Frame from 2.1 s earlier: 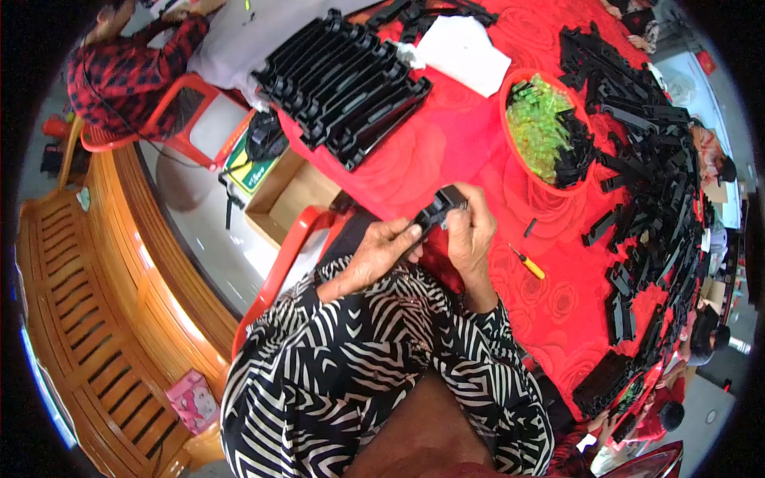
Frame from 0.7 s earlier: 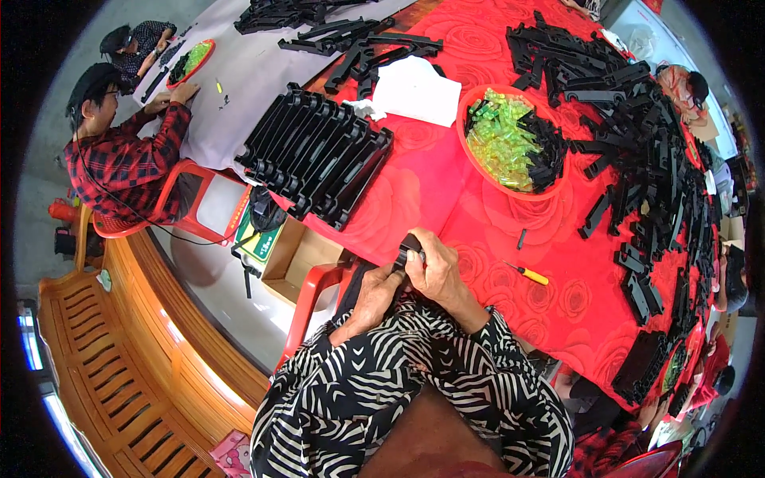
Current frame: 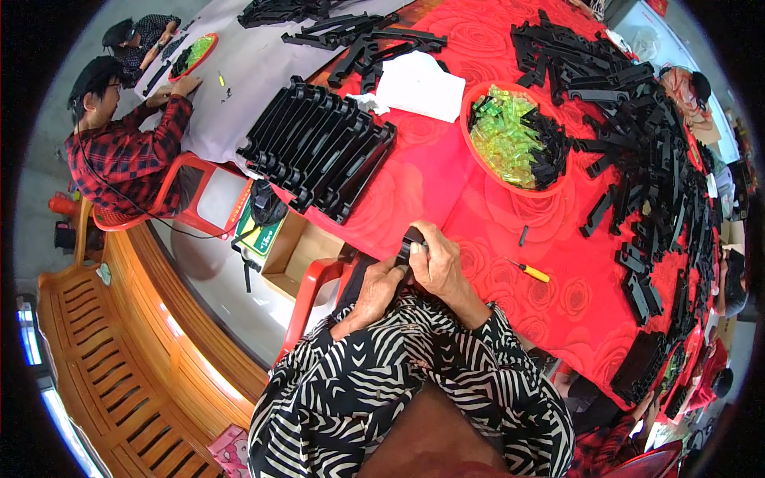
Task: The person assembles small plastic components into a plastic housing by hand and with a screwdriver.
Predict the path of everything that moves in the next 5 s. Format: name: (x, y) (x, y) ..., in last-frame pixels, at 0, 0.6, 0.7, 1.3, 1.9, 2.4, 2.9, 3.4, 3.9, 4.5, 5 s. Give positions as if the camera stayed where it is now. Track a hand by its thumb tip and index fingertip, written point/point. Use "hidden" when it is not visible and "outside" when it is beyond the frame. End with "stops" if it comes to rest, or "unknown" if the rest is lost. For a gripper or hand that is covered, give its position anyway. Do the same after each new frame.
black plastic housing: (408, 249) (420, 246) (419, 248) (419, 249) (420, 251) (423, 245) (405, 246) stops
left hand: (401, 267)/(411, 270) (408, 262)/(412, 271) (408, 262)/(414, 272) (412, 262)/(416, 277) (411, 264)/(418, 279) (415, 255)/(418, 271) (395, 263)/(399, 277) stops
right hand: (414, 243)/(417, 224) (440, 220)/(440, 209) (438, 221)/(439, 209) (435, 223)/(440, 210) (436, 226)/(440, 213) (429, 225)/(441, 209) (411, 227)/(422, 214) (436, 196)/(417, 195) (421, 194)/(407, 195) stops

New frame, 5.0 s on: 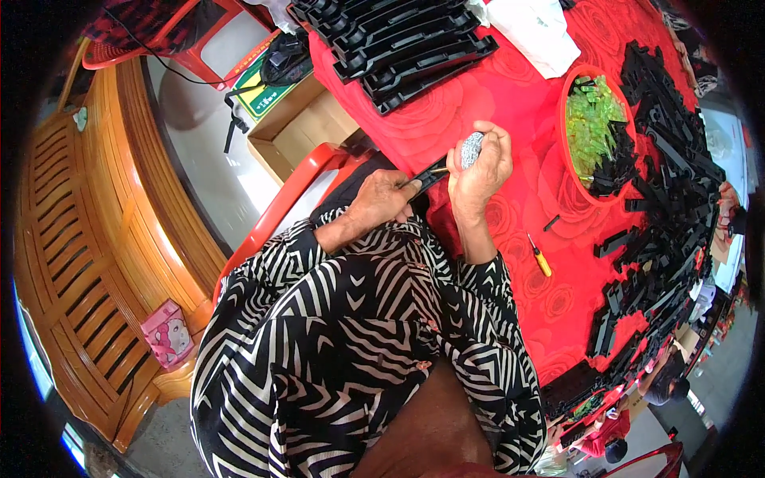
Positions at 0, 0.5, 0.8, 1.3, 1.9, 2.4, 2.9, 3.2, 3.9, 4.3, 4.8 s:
screwdriver with cloth-wrapped handle: (471, 149) (479, 150) (481, 149) (475, 148) (467, 142) (472, 140) (458, 132) (454, 122) (476, 137) stops
left hand: (419, 185)/(411, 202) (424, 177)/(415, 191) (424, 178)/(414, 191) (423, 179)/(413, 192) (425, 174)/(415, 191) (425, 174)/(412, 192) (424, 176)/(414, 192) stops
right hand: (493, 131)/(479, 125) (500, 133)/(487, 124) (504, 133)/(491, 125) (498, 132)/(485, 125) (491, 124)/(476, 120) (494, 124)/(481, 117) (480, 120)/(464, 114) (471, 112)/(456, 107) (496, 125)/(484, 118) stops

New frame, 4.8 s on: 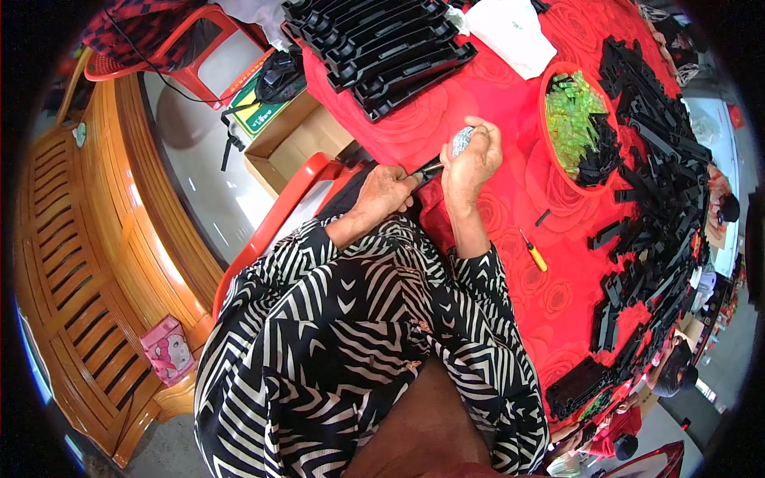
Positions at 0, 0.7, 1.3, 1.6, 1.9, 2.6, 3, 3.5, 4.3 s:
black plastic housing: (426, 173) (422, 177) (426, 177) (429, 174) (435, 173) (447, 194) (442, 191) stops
screwdriver with cloth-wrapped handle: (461, 141) (450, 140) (444, 129) (474, 150) (506, 178) (467, 167) hidden hidden hidden
left hand: (418, 176)/(410, 194) (418, 178)/(411, 196) (421, 180)/(412, 194) (417, 181)/(411, 196) (420, 186)/(416, 201) (442, 203)/(450, 207) (433, 200)/(439, 211) (436, 194)/(442, 209) (443, 193)/(445, 207)
right hand: (480, 127)/(469, 120) (468, 123)/(454, 119) (457, 116)/(444, 113) (494, 134)/(482, 125) (528, 167)/(519, 158) (501, 174)/(478, 156) (489, 178)/(470, 158) (488, 175)/(470, 161) (484, 174)/(461, 160)

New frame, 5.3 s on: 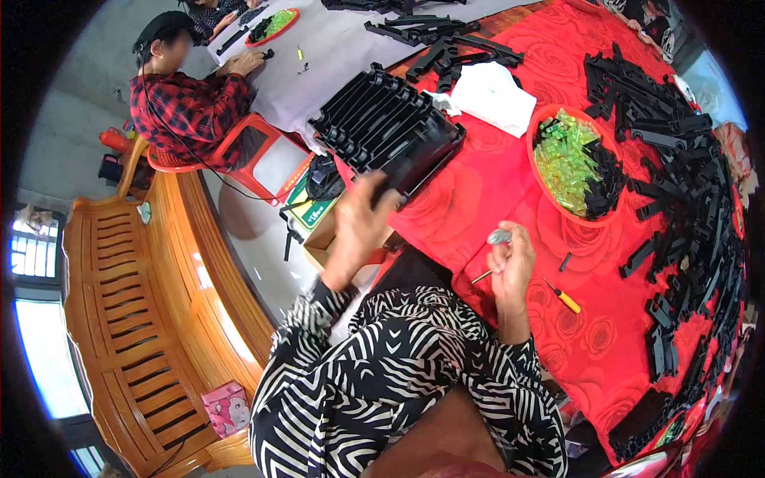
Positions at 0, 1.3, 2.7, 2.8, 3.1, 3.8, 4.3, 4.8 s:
black plastic housing: (636, 258) (636, 258) (476, 209) (473, 208) (462, 210) stops
screwdriver with cloth-wrapped handle: (498, 239) hidden (468, 266) (464, 266) (465, 268) hidden hidden hidden
left hand: (393, 194)/(380, 177) (415, 178)/(418, 175) (465, 247)/(463, 232) (460, 245)/(457, 232) (445, 237)/(442, 225) (439, 229)/(434, 218) (436, 256)/(426, 226) (432, 247)/(428, 232)
right hand: (520, 228)/(505, 224) (572, 242)/(572, 239) (457, 270)/(464, 255) (455, 269)/(462, 256) (457, 271)/(466, 259) (573, 245)/(579, 245) (549, 182)/(555, 183) (563, 186)/(567, 184)

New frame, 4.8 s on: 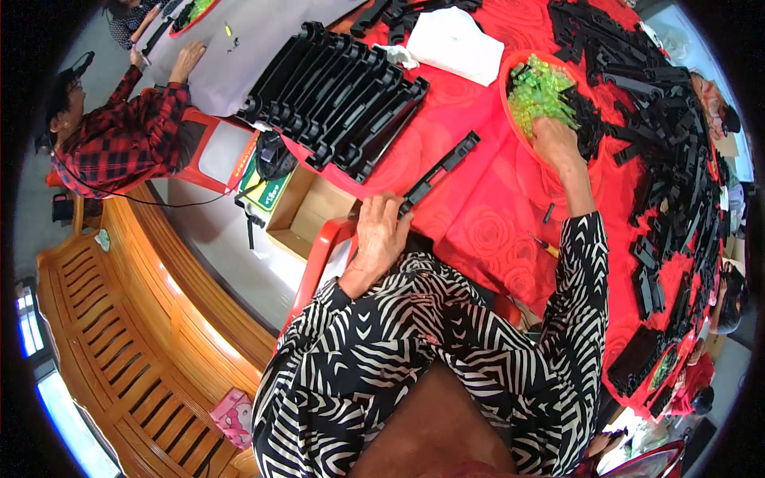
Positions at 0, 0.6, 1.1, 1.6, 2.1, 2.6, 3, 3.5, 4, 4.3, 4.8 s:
black plastic housing: (438, 173) (425, 184) (425, 183) (431, 181) (433, 179) (435, 176) (435, 187) stops
screwdriver with cloth-wrapped handle: hidden hidden (457, 164) (452, 168) (447, 173) (447, 172) (490, 158) (456, 172) (452, 177) (461, 170) (453, 175)
small green level vial: hidden (549, 125) (438, 177) (429, 191) hidden hidden hidden hidden hidden hidden hidden
left hand: (406, 216)/(400, 201) (405, 227)/(394, 203) (408, 219)/(402, 192) (420, 219)/(416, 193) (420, 214)/(430, 187) (417, 211)/(432, 186) (416, 222)/(432, 196) (420, 225)/(434, 197) stops
right hand: (535, 135)/(539, 133) (539, 128)/(540, 112) (446, 169)/(448, 162) (441, 181)/(443, 177) (442, 195)/(445, 186) (445, 195)/(442, 183) (503, 161)/(498, 137) (467, 174)/(460, 154) (467, 178)/(456, 162) (475, 173)/(466, 156) (468, 174)/(456, 162)

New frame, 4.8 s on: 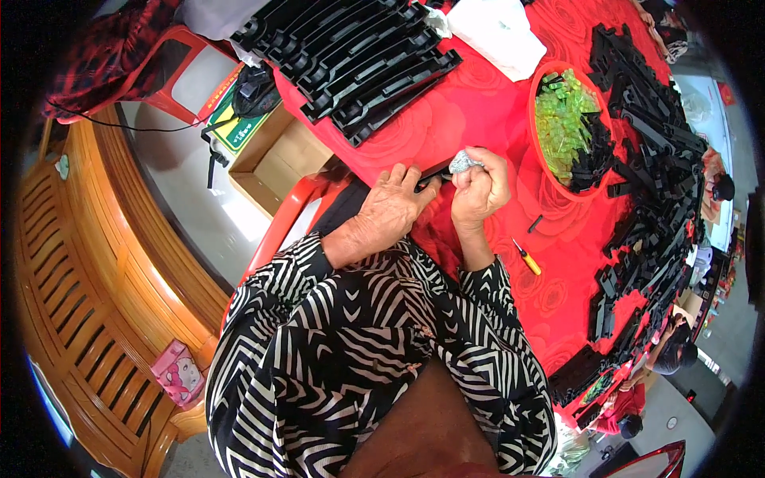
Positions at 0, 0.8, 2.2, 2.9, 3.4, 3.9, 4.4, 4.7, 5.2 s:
black plastic housing: (440, 171) (443, 171) (458, 214) (439, 194) (431, 195) (440, 189) (453, 216) (452, 214) (442, 214)
screwdriver with cloth-wrapped handle: (464, 163) (477, 153) (502, 175) (466, 190) (474, 191) (483, 193) (490, 185) (483, 187) (469, 192)
small green level vial: hidden hidden (455, 218) (432, 206) (432, 202) (432, 198) (446, 223) hidden hidden
left hand: (412, 205)/(437, 179) (408, 201)/(430, 175) (440, 227)/(429, 192) (433, 230)/(429, 205) (418, 228)/(416, 208) (425, 211)/(425, 197) (427, 226)/(426, 214) (432, 223)/(427, 214) (423, 220)/(420, 213)
right hand: (480, 166)/(473, 151) (488, 155)/(481, 142) (522, 177)/(516, 160) (447, 195)/(472, 173) (436, 198)/(456, 183) (488, 195)/(492, 182) (518, 184)/(495, 168) (506, 183)/(489, 173) (489, 187)/(477, 180)

